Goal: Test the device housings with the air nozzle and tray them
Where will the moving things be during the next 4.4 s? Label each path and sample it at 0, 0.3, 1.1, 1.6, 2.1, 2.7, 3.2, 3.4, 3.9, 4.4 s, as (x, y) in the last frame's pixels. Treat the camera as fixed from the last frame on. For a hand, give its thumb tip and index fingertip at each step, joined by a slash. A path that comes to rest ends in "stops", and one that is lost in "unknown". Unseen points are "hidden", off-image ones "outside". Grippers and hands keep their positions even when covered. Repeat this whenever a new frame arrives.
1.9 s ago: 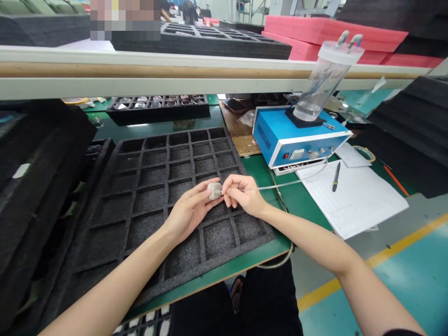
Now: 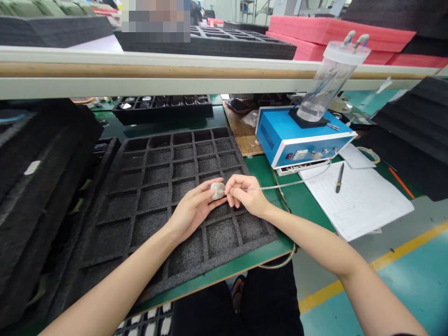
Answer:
small white device housing: (218, 190) (218, 190) (218, 191) (217, 190) (217, 190) (218, 191) (218, 191) (217, 191) (215, 191) (182, 166)
left hand: (215, 189)/(224, 180) (216, 189)/(224, 180) (216, 189)/(225, 181) (217, 189)/(224, 180) (216, 189)/(225, 181) (216, 189)/(225, 181) (216, 189)/(224, 180) (217, 189)/(224, 181) (213, 188)/(221, 181) (189, 169)/(190, 168)

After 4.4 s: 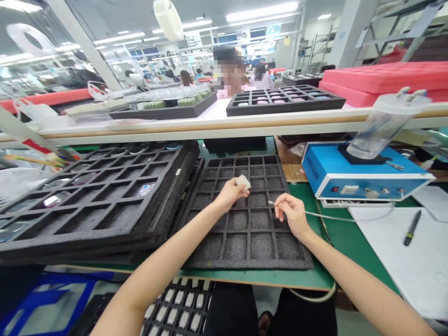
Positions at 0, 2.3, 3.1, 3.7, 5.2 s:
small white device housing: (243, 182) (215, 164) stops
small white device housing: hidden (3, 178) (256, 185) (257, 193) (265, 200)
left hand: (246, 185)/(247, 184) (49, 163)/(14, 173) (251, 183)/(258, 180) (261, 193)/(259, 192) (265, 198)/(272, 190)

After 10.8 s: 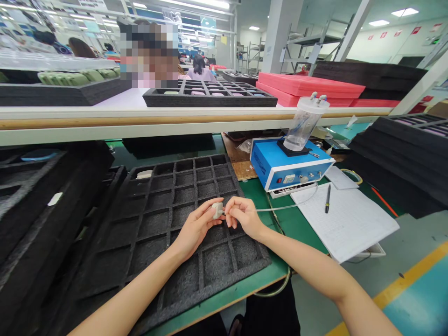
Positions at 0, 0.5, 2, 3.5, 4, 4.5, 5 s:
small white device housing: (218, 210) (217, 210) (143, 188) (138, 191) stops
small white device housing: hidden hidden hidden hidden (203, 199) (210, 210) (199, 209)
left hand: (217, 208)/(223, 200) (216, 208)/(223, 200) (144, 182)/(139, 183) outside (201, 197)/(202, 185) (205, 204)/(216, 201) (212, 213)/(210, 211)

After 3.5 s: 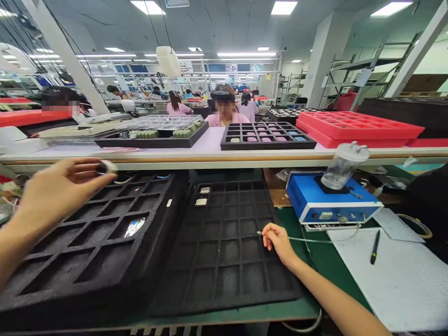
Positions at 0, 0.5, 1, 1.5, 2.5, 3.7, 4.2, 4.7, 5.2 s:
small white device housing: (107, 168) (249, 219) (253, 229) (245, 227) (247, 232) (255, 233) stops
left hand: (116, 175)/(101, 171) (249, 218)/(249, 207) (250, 223)/(257, 222) (254, 232)/(252, 230) (242, 225)/(254, 225) (255, 233)/(259, 222) stops

